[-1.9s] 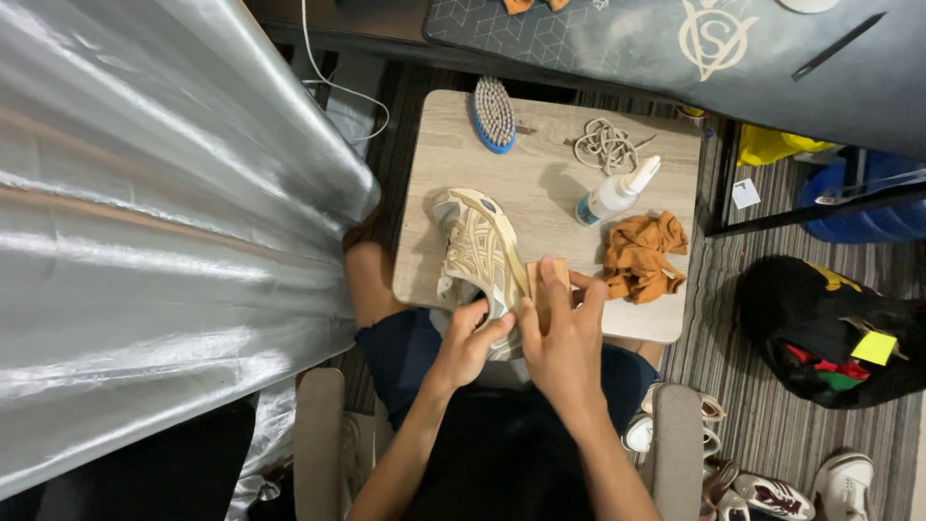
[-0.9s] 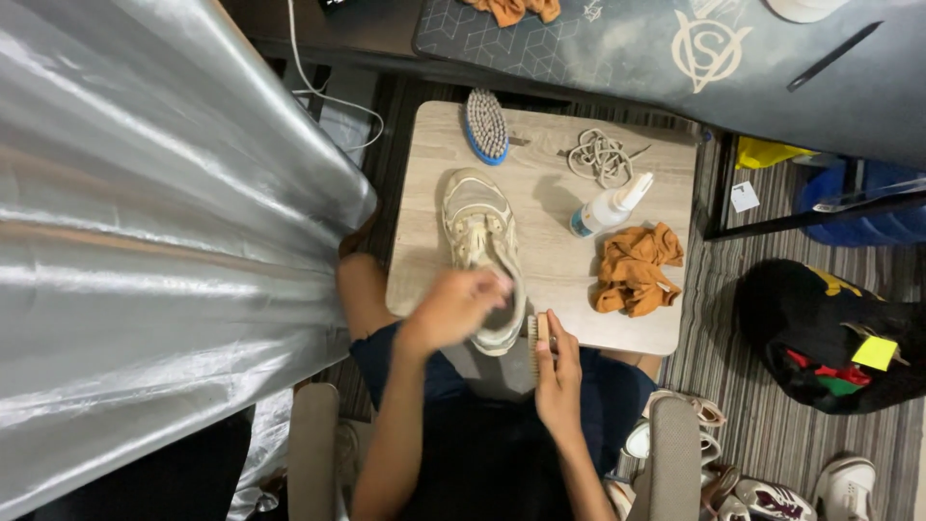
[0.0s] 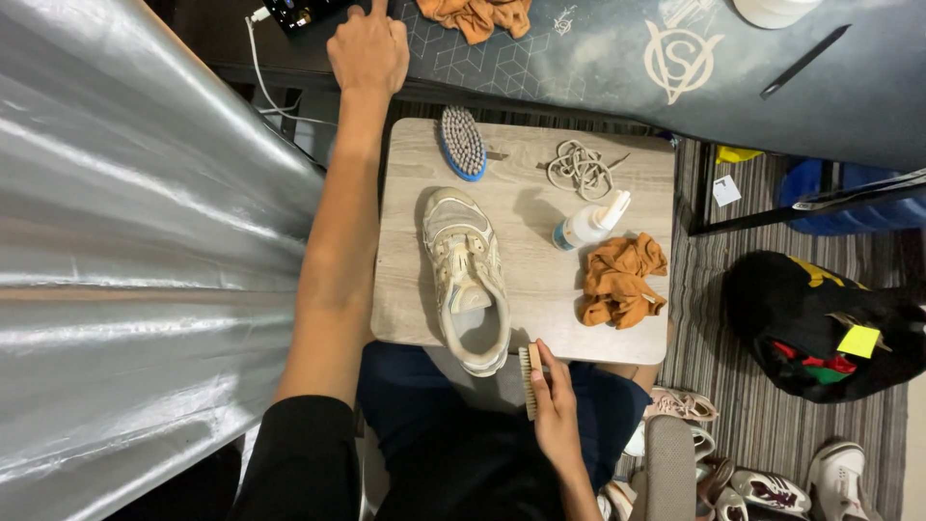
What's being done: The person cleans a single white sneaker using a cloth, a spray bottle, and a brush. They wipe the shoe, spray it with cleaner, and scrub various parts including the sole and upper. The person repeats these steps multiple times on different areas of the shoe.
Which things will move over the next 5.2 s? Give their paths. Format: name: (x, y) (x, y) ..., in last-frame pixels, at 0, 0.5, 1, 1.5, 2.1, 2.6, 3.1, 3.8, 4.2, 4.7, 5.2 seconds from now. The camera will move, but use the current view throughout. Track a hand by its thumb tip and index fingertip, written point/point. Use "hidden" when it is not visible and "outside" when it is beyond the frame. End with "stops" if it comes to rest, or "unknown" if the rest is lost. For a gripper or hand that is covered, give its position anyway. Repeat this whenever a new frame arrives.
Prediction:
white and beige sneaker: (466, 279) (466, 279) (466, 279) (466, 279) (466, 279) (466, 279) (475, 285) (459, 315) (449, 323) (442, 328) (454, 326)
small wooden brush: (530, 379) (531, 377) (527, 377) (526, 377) (528, 378) (542, 377) (554, 383) (502, 367) (484, 417) (476, 397) (490, 407)
left hand: (387, 23)/outside (390, 28)/outside (328, 58)/(287, 9) (325, 53)/(288, 8) (355, 98)/(340, 66) (523, 401)/(500, 361) (501, 332)/(494, 336) (454, 353)/(445, 388) (435, 362)/(416, 395) (422, 362)/(404, 397) (446, 361)/(430, 394)
right hand: (537, 371)/(539, 341) (540, 370)/(541, 341) (536, 371)/(537, 341) (536, 370)/(538, 342) (535, 369)/(539, 340) (546, 368)/(564, 337) (539, 375)/(579, 341) (499, 371)/(499, 318) (486, 436)/(470, 391) (482, 403)/(466, 371) (489, 424)/(476, 396)

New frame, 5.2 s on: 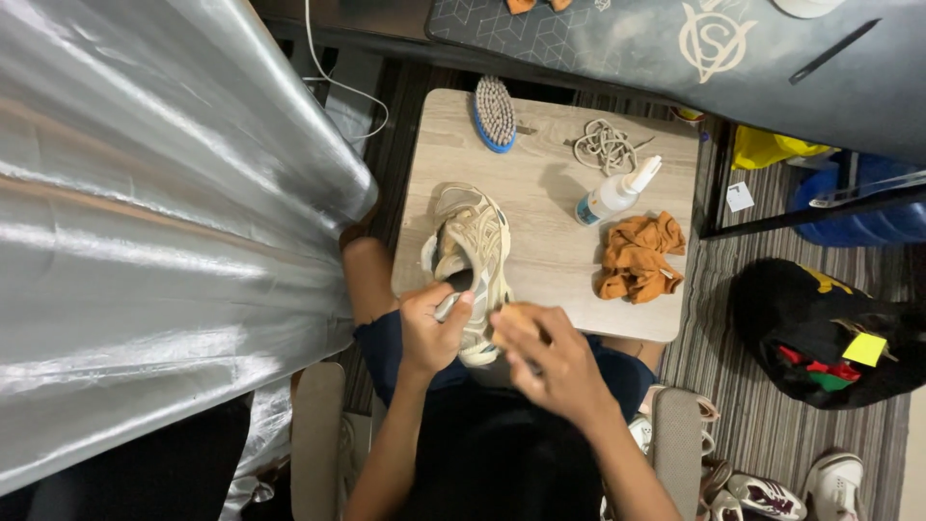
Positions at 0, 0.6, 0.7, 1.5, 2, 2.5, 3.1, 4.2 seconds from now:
white and beige sneaker: (473, 269) (451, 264) (447, 262) (440, 268) (474, 252) (476, 249) (464, 256) (475, 274)
small wooden brush: (511, 324) (566, 291) stops
crumpled orange cloth: (641, 256) (641, 256) (641, 256) (637, 256) (515, 311) (500, 317) (479, 332) (496, 245)
left hand: (467, 290)/(449, 321) (415, 274)/(408, 309) (407, 272)/(401, 311) (393, 273)/(407, 300) (482, 294)/(471, 292) (480, 269)/(462, 299) (428, 227)/(449, 244) (473, 244)/(473, 238)
right hand: (505, 350)/(495, 324) (584, 272)/(584, 270) (592, 266)/(590, 269) (640, 273)/(657, 251) (522, 306)/(546, 288) (490, 337)/(506, 303) (467, 352)/(461, 337) (497, 275)/(510, 238)

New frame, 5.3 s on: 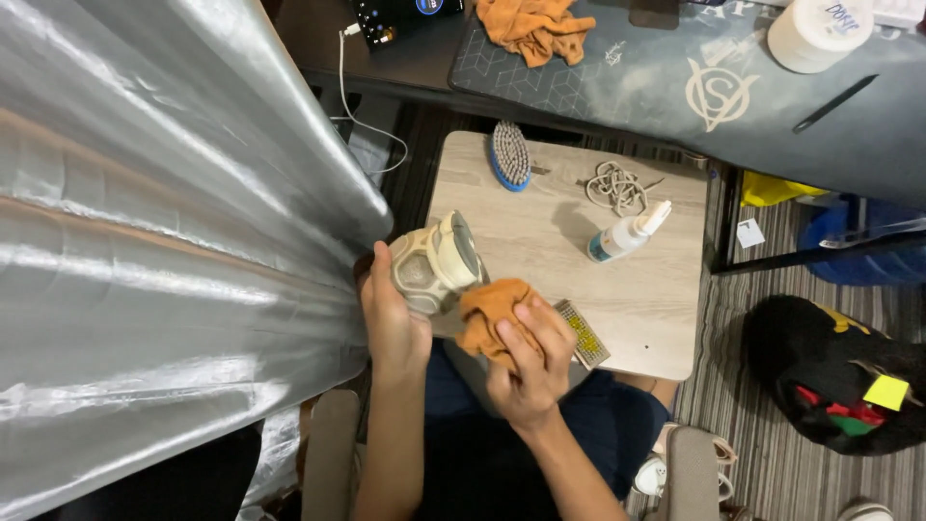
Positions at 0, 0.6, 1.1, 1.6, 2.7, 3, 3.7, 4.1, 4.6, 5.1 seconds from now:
white and beige sneaker: (437, 263) (408, 263) (430, 247) (453, 297) (476, 295) (480, 299) (473, 274) stops
crumpled orange cloth: (496, 318) (499, 299) (651, 290) (629, 307) stops
white spray bottle with blue label: (625, 236) (625, 236) (625, 236) (625, 236) (557, 387) (577, 360) (609, 391) (607, 405) (593, 458) (561, 479)
left hand: (382, 235)/(415, 234) (337, 253)/(372, 234) (448, 275)/(423, 251) (407, 251)/(413, 253) (467, 225)/(466, 236) (461, 227)/(456, 239) (450, 224)/(428, 230) (449, 224)/(435, 233) (450, 219)/(447, 238) (451, 218)/(446, 251)
right hand: (502, 331)/(499, 324) (510, 313)/(492, 300) (639, 301)/(663, 273) (600, 264)/(680, 235) (557, 419)/(531, 363) (605, 356)/(573, 329) (642, 399)/(597, 353) (644, 414)/(585, 382) (686, 414)/(632, 365) outside/(532, 459)

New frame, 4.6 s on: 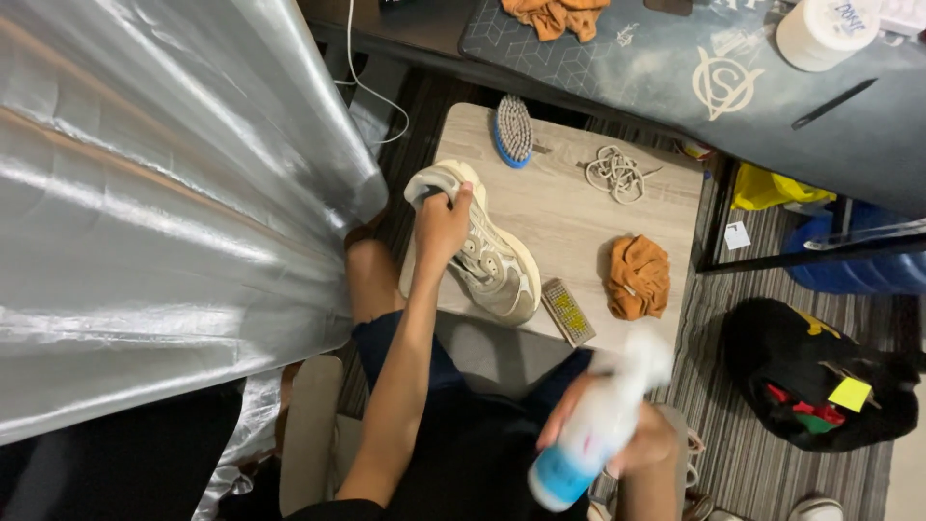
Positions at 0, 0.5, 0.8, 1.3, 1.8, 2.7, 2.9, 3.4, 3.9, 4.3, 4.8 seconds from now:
white and beige sneaker: (482, 246) (481, 245) (475, 251) (484, 259) (498, 266) (502, 263) (500, 261) (500, 262) (498, 262) stops
white spray bottle with blue label: (598, 423) (574, 431) (561, 387) (564, 370) (568, 340) (569, 337) (568, 336) (566, 337) (564, 338) (563, 349) (561, 356)
left hand: (467, 185)/(459, 206) (468, 184)/(459, 219) (459, 199)/(439, 224) (473, 240)/(468, 246) (466, 239)/(486, 255) (479, 235)/(500, 244) (472, 237)/(491, 247) (475, 232)/(491, 248) (475, 226)/(494, 245) (462, 233)/(478, 247) (466, 220)/(486, 238)
right hand: (690, 385)/(639, 337) (572, 477)/(546, 413) (551, 389)/(550, 320) (556, 350)/(557, 303) (552, 311)/(553, 269) (550, 307)/(549, 273) (549, 304)/(548, 272) (546, 306)/(546, 273) (547, 309)/(546, 282) (542, 321)/(542, 289) (540, 327)/(538, 297)

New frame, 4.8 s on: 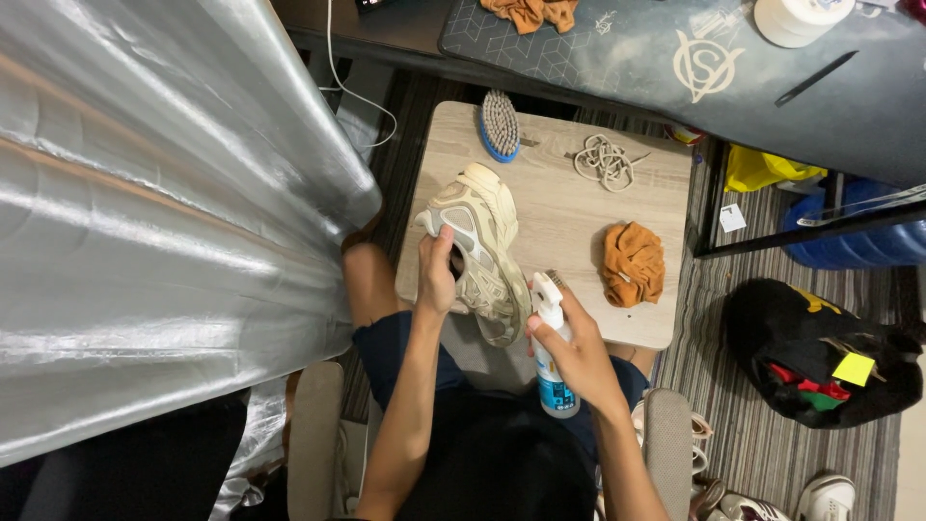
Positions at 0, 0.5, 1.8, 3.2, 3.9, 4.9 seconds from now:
white and beige sneaker: (479, 253) (476, 251) (468, 263) (480, 279) (471, 281) (472, 280)
small wooden brush: (554, 294) (554, 294) (554, 294) (478, 256) (492, 207) (505, 200)
white spray bottle with blue label: (553, 347) (549, 350) (589, 214) stops
left hand: (450, 218)/(471, 235) (446, 219)/(467, 228) (417, 196)/(414, 205) (447, 218)/(462, 233) (474, 212)/(476, 234) (469, 209)/(468, 237)
right hand: (530, 320)/(527, 290) (523, 320)/(522, 307) (555, 274)/(633, 239) (475, 275)/(487, 256) (496, 232)/(498, 206) (506, 218)/(513, 197)

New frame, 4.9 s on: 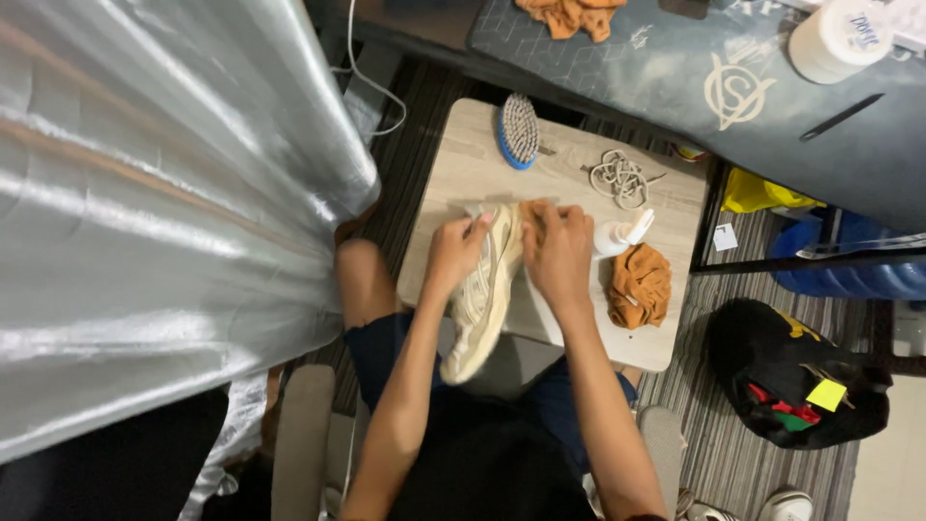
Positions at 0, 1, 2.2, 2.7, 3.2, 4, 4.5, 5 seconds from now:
white and beige sneaker: (483, 289) (506, 310) (504, 312) (503, 314) stops
small wooden brush: (532, 216) (512, 199) (520, 220) (509, 211) (519, 221) (515, 213) (511, 217) (507, 216)
left hand: (487, 217)/(481, 245) (481, 239)/(490, 258) (482, 230)/(487, 245) stops
right hand: (525, 230)/(535, 210) (500, 211)/(516, 193) (505, 241)/(520, 219) (497, 230)/(512, 211) (505, 248)/(523, 220) (503, 234)/(520, 213) (495, 238)/(508, 216) (495, 235)/(509, 213)

